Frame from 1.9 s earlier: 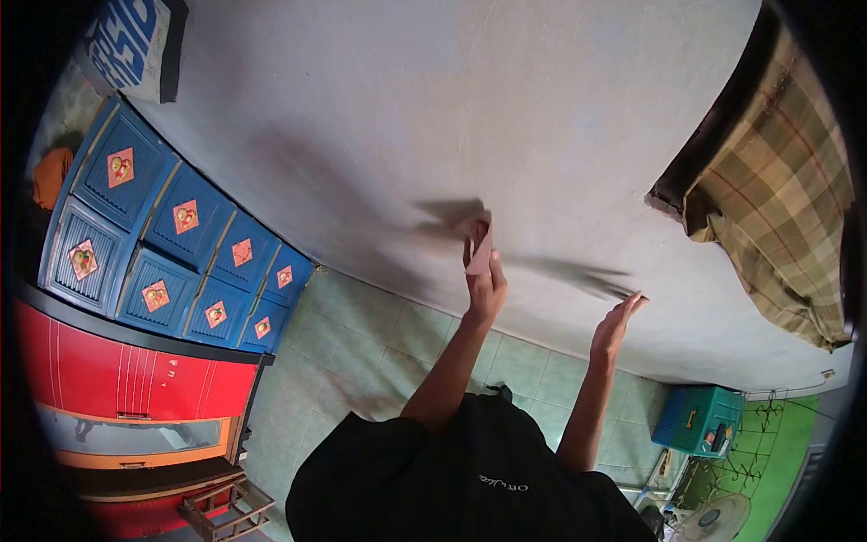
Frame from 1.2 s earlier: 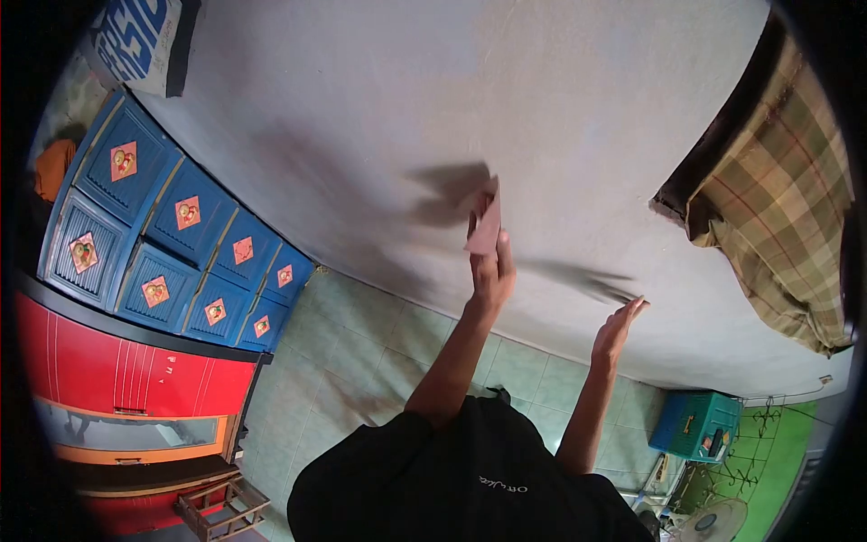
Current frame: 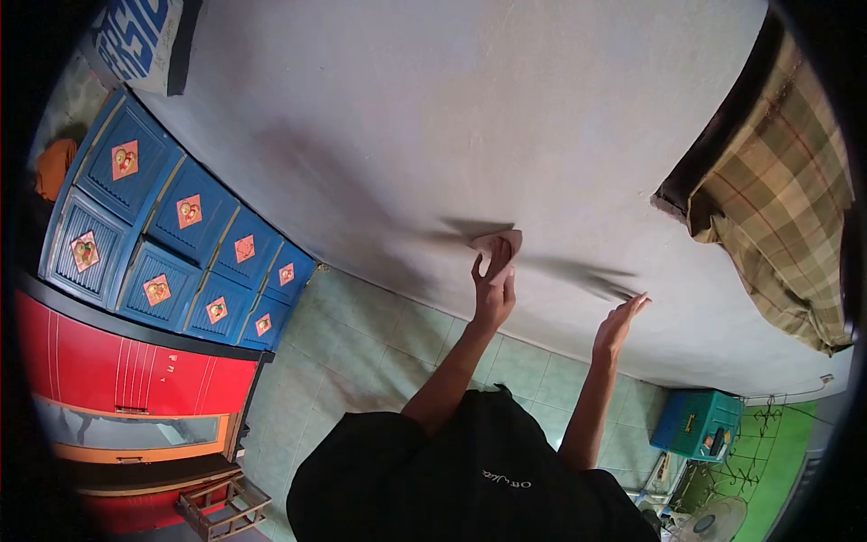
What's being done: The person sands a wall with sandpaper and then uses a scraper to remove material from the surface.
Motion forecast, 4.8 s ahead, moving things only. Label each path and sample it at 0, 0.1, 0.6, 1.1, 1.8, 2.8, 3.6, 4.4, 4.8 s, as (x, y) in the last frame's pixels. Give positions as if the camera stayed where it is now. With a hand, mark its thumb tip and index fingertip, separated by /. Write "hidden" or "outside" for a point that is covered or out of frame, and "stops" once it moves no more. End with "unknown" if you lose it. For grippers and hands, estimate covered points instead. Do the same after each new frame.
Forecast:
folded reddish-brown sandpaper sheet: (499, 251) (506, 238) (503, 224) (504, 220) (526, 260) (523, 259) (567, 258) (580, 247) (579, 256)
left hand: (509, 266)/(510, 243) (515, 256)/(515, 232) (517, 239)/(513, 211) (517, 238)/(513, 210) (528, 276)/(532, 252) (531, 275)/(532, 252) (573, 275)/(577, 255) (594, 265)/(595, 240) (581, 278)/(588, 255)

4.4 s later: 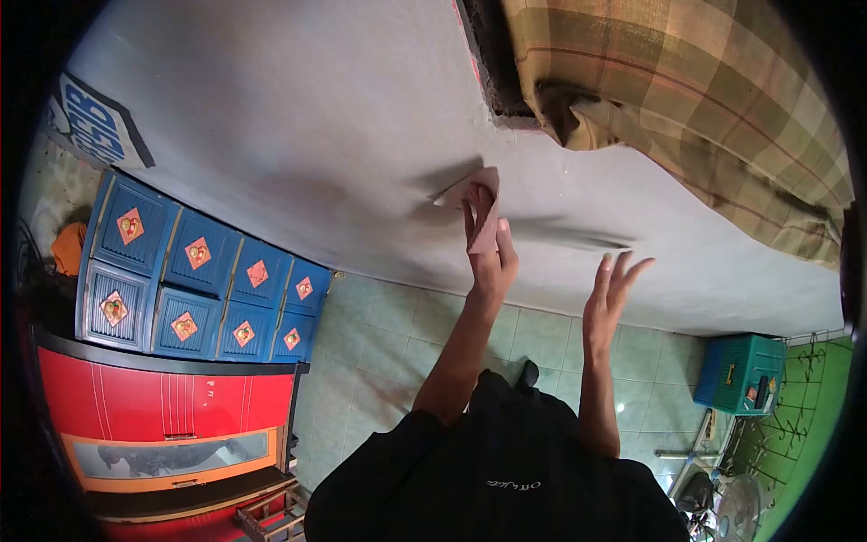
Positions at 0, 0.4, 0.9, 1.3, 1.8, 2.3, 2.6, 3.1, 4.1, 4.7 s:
folded reddish-brown sandpaper sheet: (478, 202) (489, 212) (482, 200) (494, 216) (475, 198) (486, 202) (495, 239) (479, 230) (511, 246) (506, 241)
left hand: (502, 217)/(495, 190) (502, 235)/(497, 209) (495, 220)/(489, 192) (497, 234)/(498, 206) (487, 215)/(486, 188) (489, 224)/(497, 196) (496, 253)/(498, 227) (488, 246)/(487, 226) (508, 267)/(513, 235) (511, 254)/(510, 230)
right hand: (609, 261)/(649, 257) (614, 249)/(641, 244) (603, 242)/(625, 237) stops

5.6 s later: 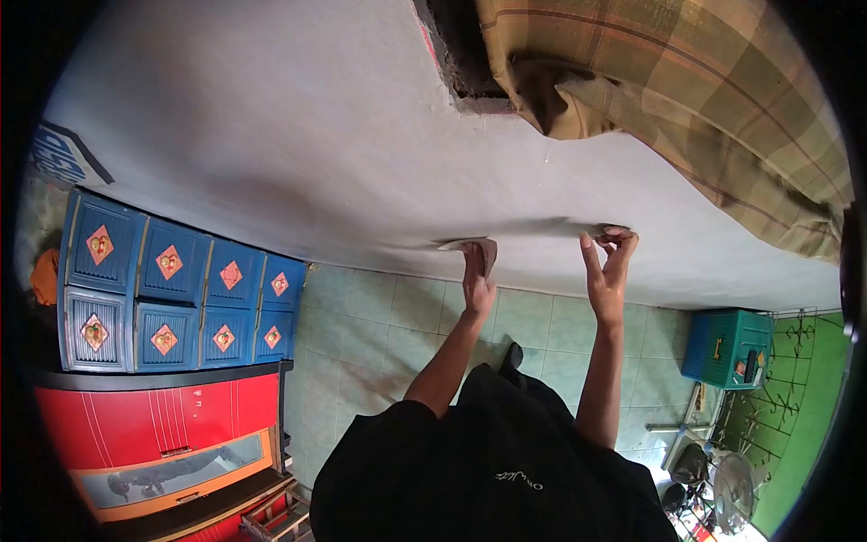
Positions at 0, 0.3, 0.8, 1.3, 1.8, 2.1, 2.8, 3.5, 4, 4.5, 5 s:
folded reddish-brown sandpaper sheet: (475, 251) (440, 229) (448, 234) (449, 239) (457, 249) (419, 233) (391, 237) (369, 237) (351, 232) (354, 241) (344, 241)
left hand: (482, 267)/(477, 240) (461, 237)/(447, 216) (463, 244)/(448, 221) (467, 251)/(452, 231) (470, 264)/(459, 239) (445, 237)/(424, 217) (397, 227)/(395, 226) (354, 229)/(370, 225) (339, 229)/(354, 223) (341, 236)/(354, 233) (331, 235)/(344, 231)

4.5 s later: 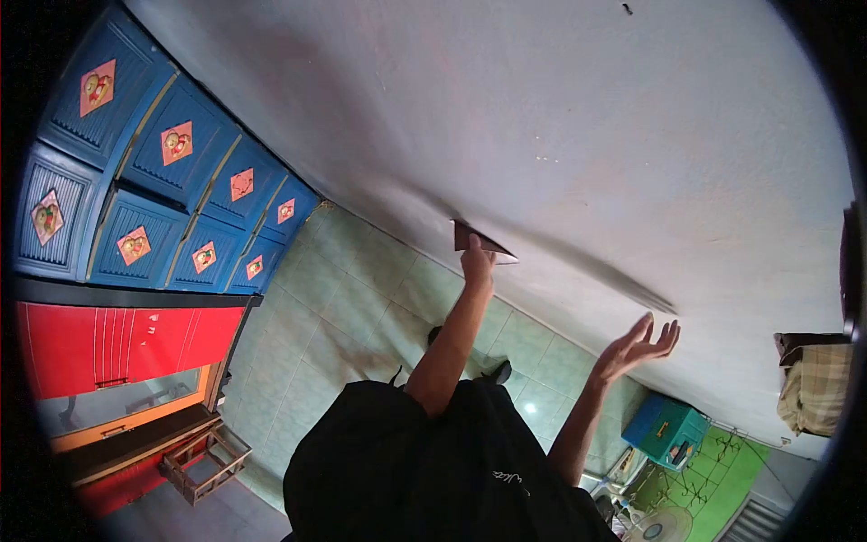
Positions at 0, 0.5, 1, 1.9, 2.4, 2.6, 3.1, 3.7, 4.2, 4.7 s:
folded reddish-brown sandpaper sheet: (480, 243) (471, 239) (453, 238) (462, 240) (452, 238) (451, 222) (450, 232) (458, 229) (451, 224) (446, 220)
left hand: (470, 231)/(480, 232) (461, 225)/(471, 225) (444, 220)/(452, 218) (449, 221)/(464, 217) (438, 219)/(453, 217) (432, 207)/(450, 202) (436, 211)/(453, 213) (441, 212)/(461, 211) (436, 204)/(452, 200) (434, 200)/(450, 197)
right hand: (646, 315)/(676, 321) (632, 286)/(636, 286) (643, 290)/(625, 289) (619, 281)/(616, 272) (621, 283)/(629, 278) (633, 276)/(660, 298) (580, 226)/(669, 275) (563, 220)/(659, 261) (567, 220)/(658, 259) (558, 220)/(655, 260)

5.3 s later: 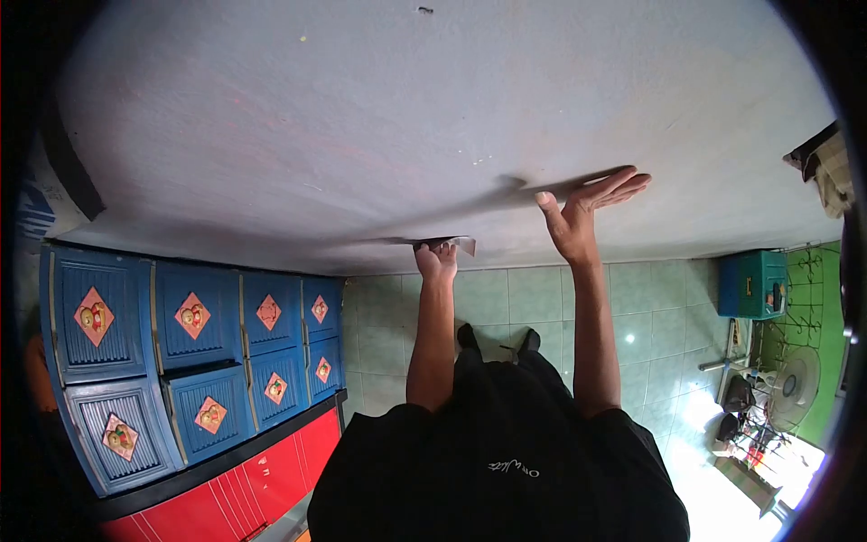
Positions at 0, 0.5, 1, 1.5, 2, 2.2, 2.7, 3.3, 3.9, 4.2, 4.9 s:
folded reddish-brown sandpaper sheet: (444, 245) (443, 245) (448, 240) (446, 245) (447, 244) (450, 236) (447, 237) (457, 239) (469, 247) (482, 239) (461, 241)
left hand: (423, 237)/(434, 226) (423, 240)/(435, 230) (424, 232)/(437, 221) (424, 236)/(439, 223) (426, 234)/(435, 221) (429, 230)/(440, 216) (426, 232)/(436, 219) (436, 235)/(446, 219) (447, 233)/(454, 221) (460, 233)/(470, 224) (443, 235)/(451, 227)

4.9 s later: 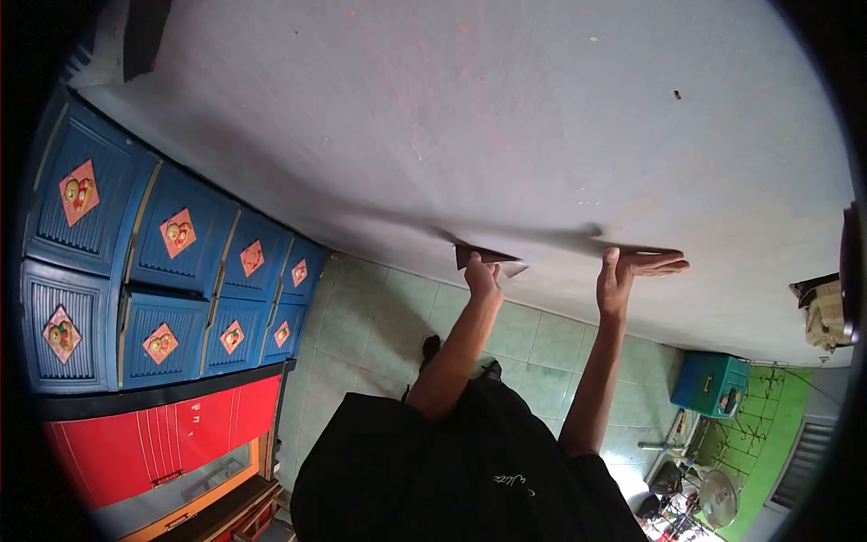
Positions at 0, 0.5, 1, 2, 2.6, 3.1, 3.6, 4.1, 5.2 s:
folded reddish-brown sandpaper sheet: (488, 259) (487, 255) (489, 252) (482, 258) (480, 271) (489, 275) (488, 273) (510, 275) (510, 265)
left hand: (474, 247)/(482, 242) (470, 244)/(478, 238) (472, 242)/(480, 237) (466, 246)/(472, 234) (467, 255)/(476, 247) (477, 260)/(485, 253) (478, 258)/(485, 249) (492, 261)/(504, 254) (491, 249)/(499, 238)

